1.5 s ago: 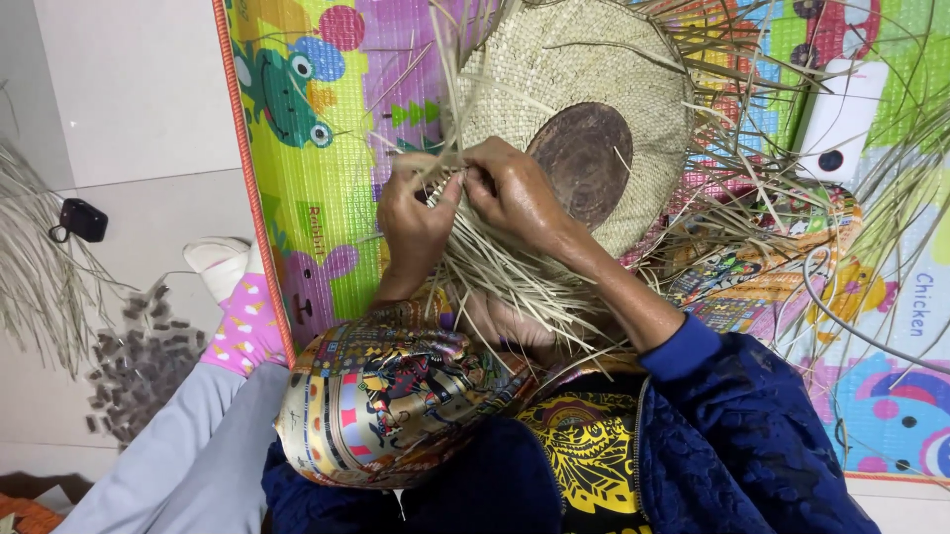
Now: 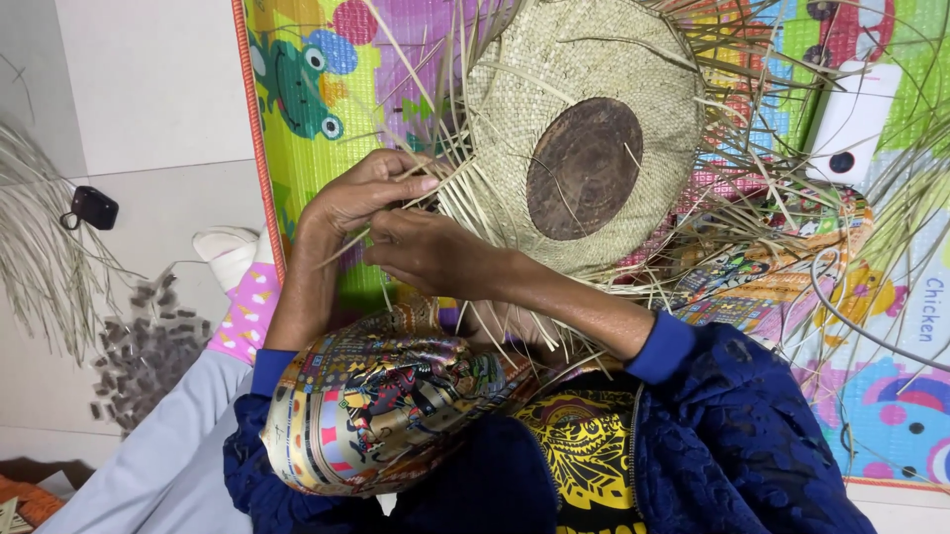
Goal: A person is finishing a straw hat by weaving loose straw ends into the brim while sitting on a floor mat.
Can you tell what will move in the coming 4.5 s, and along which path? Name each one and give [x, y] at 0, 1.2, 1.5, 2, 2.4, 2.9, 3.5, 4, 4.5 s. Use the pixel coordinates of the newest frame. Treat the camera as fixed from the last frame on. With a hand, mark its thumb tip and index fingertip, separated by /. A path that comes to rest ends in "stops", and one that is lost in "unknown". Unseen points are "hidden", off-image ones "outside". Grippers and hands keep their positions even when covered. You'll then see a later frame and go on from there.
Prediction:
woven straw hat: [579, 136] [573, 124] [571, 123] [570, 125] [568, 124] [568, 126] [561, 127] stops
left hand: [431, 189]/[437, 181] [421, 185]/[424, 175] [419, 185]/[424, 176] [418, 181]/[429, 177] [426, 173]/[416, 161] [427, 178]/[414, 169] [414, 177]/[415, 159] [421, 185]/[418, 171] [420, 181]/[419, 169]
right hand: [377, 260]/[377, 259] [457, 172]/[453, 162] [440, 164]/[441, 162] [447, 158]/[440, 159] [483, 150]/[477, 146] [428, 172]/[431, 163] [434, 199]/[434, 201] [413, 162]/[419, 152] [422, 174]/[430, 152]

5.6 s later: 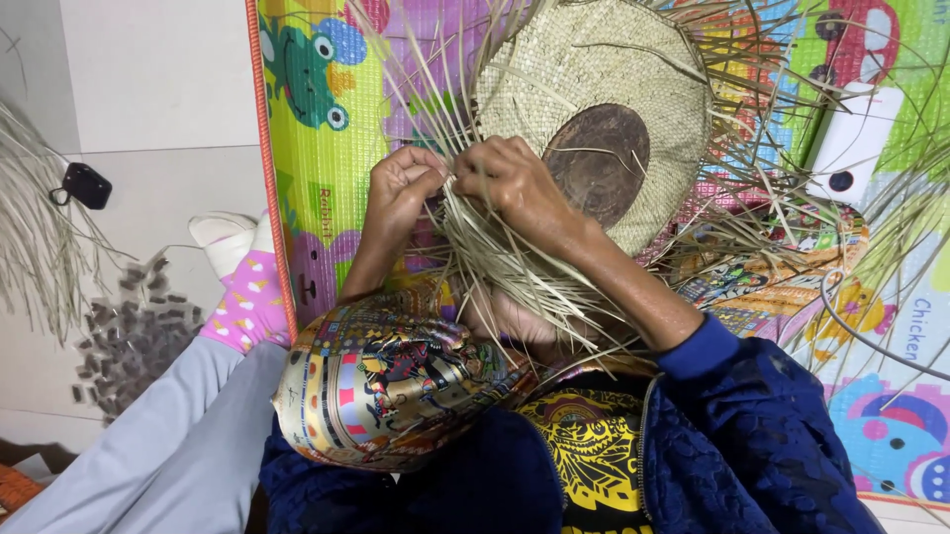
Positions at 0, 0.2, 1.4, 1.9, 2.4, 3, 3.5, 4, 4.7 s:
left hand: [441, 170]/[443, 165] [447, 170]/[443, 160] [456, 174]/[460, 178] [461, 179]/[459, 171] [460, 169]/[463, 179] [464, 166]/[455, 174] [465, 167]/[468, 146] [468, 174]/[467, 159] [471, 169]/[459, 195]
right hand: [462, 191]/[462, 191] [465, 196]/[461, 192] [462, 197]/[468, 179] [449, 165]/[457, 145] [481, 187]/[470, 186] [470, 176]/[472, 168] [455, 128]/[460, 131] [477, 166]/[479, 156] [473, 151]/[485, 148]

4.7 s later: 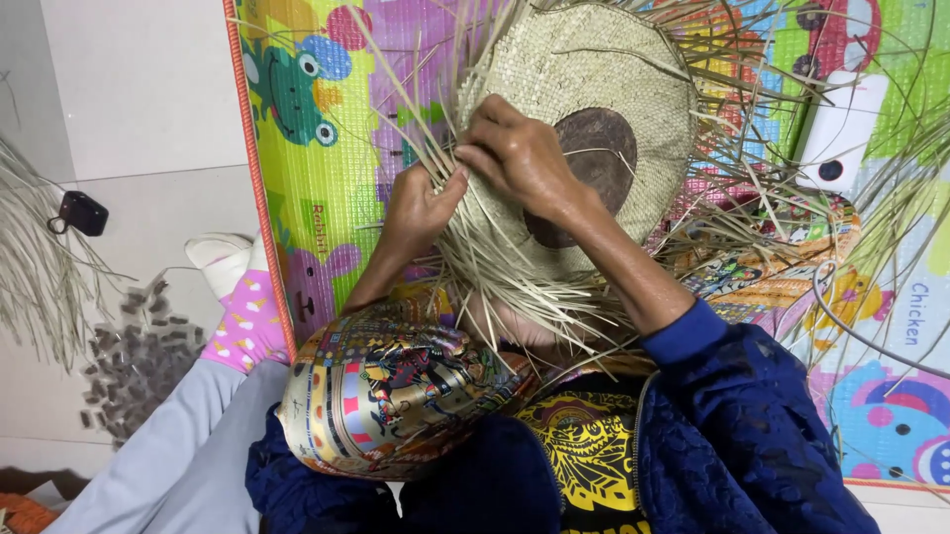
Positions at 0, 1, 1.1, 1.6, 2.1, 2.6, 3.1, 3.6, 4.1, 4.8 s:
left hand: [461, 173]/[450, 200] [460, 170]/[456, 177] [458, 174]/[453, 178] [463, 176]/[455, 160] [467, 166]/[460, 149] [471, 173]/[471, 177] [450, 177]/[444, 192] [434, 189]/[438, 200] [431, 183]/[435, 187] [439, 180]/[450, 178]
right hand: [462, 156]/[473, 153] [531, 184]/[514, 185] [505, 175]/[491, 166] [478, 179]/[478, 170] [497, 202]/[485, 174] [481, 171]/[469, 159] [465, 188]/[458, 189] [423, 244]/[404, 225] [497, 172]/[481, 169] [462, 182]/[455, 177]

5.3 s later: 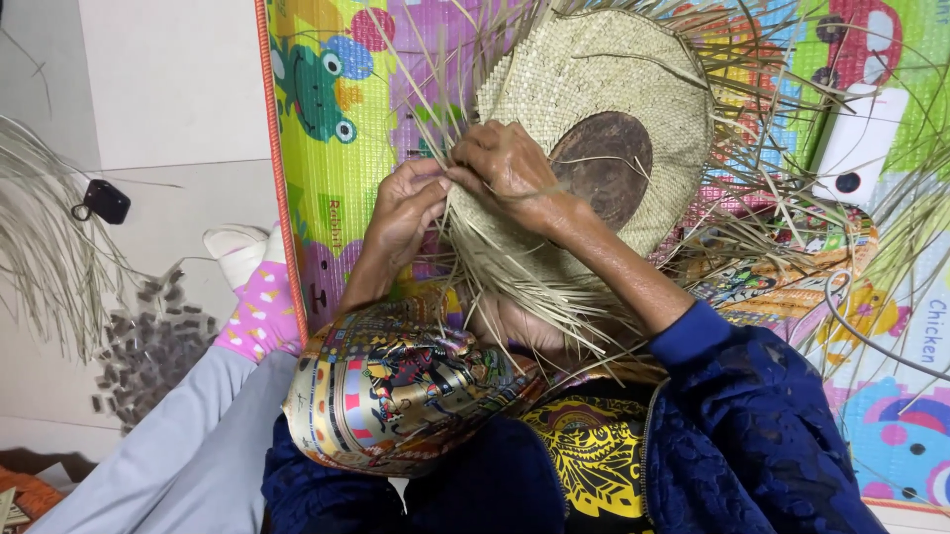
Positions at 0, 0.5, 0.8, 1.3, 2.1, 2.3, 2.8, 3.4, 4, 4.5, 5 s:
right hand: [446, 172]/[459, 166] [460, 194]/[462, 196] [447, 178]/[450, 161] [450, 180]/[451, 173] [447, 175]/[454, 155] [446, 181]/[450, 171] [448, 192]/[449, 187] [444, 179]/[443, 162] [435, 155]/[431, 151] [467, 187]/[464, 189] [444, 164]/[453, 153]

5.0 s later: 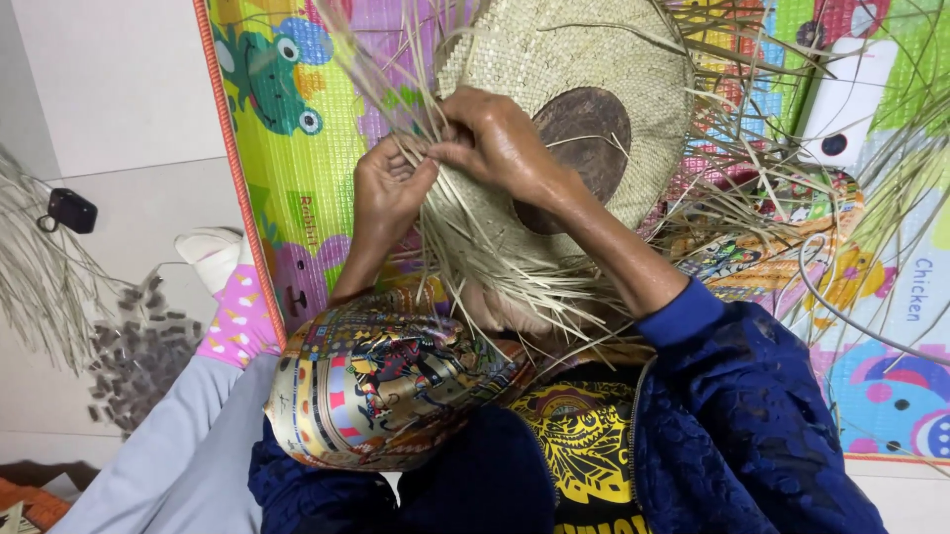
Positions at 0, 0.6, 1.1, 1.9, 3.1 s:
left hand: [435, 164]/[432, 146] [448, 158]/[455, 169] [447, 152]/[445, 148] [452, 159]/[443, 164] [454, 126]/[444, 152]
right hand: [432, 146]/[441, 134] [441, 127]/[453, 131] [456, 154]/[460, 136] [444, 115]/[450, 114] [490, 169]/[487, 160]

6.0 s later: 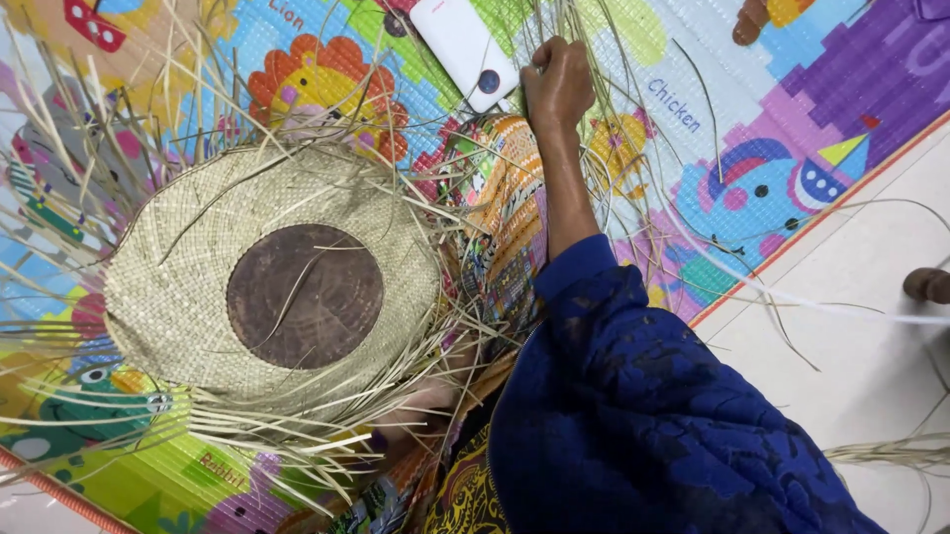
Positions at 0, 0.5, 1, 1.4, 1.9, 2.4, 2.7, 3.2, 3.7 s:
single long straw strand: hidden [537, 28] [363, 209] [106, 476] outside outside outside [34, 472] outside
right hand: [537, 73]/[536, 68] [535, 48]/[538, 43] [185, 442]/[170, 435] [133, 406]/[139, 413] [234, 195]/[235, 205] [116, 252]/[68, 212] outside [98, 322]/[101, 317] [264, 174]/[222, 134]

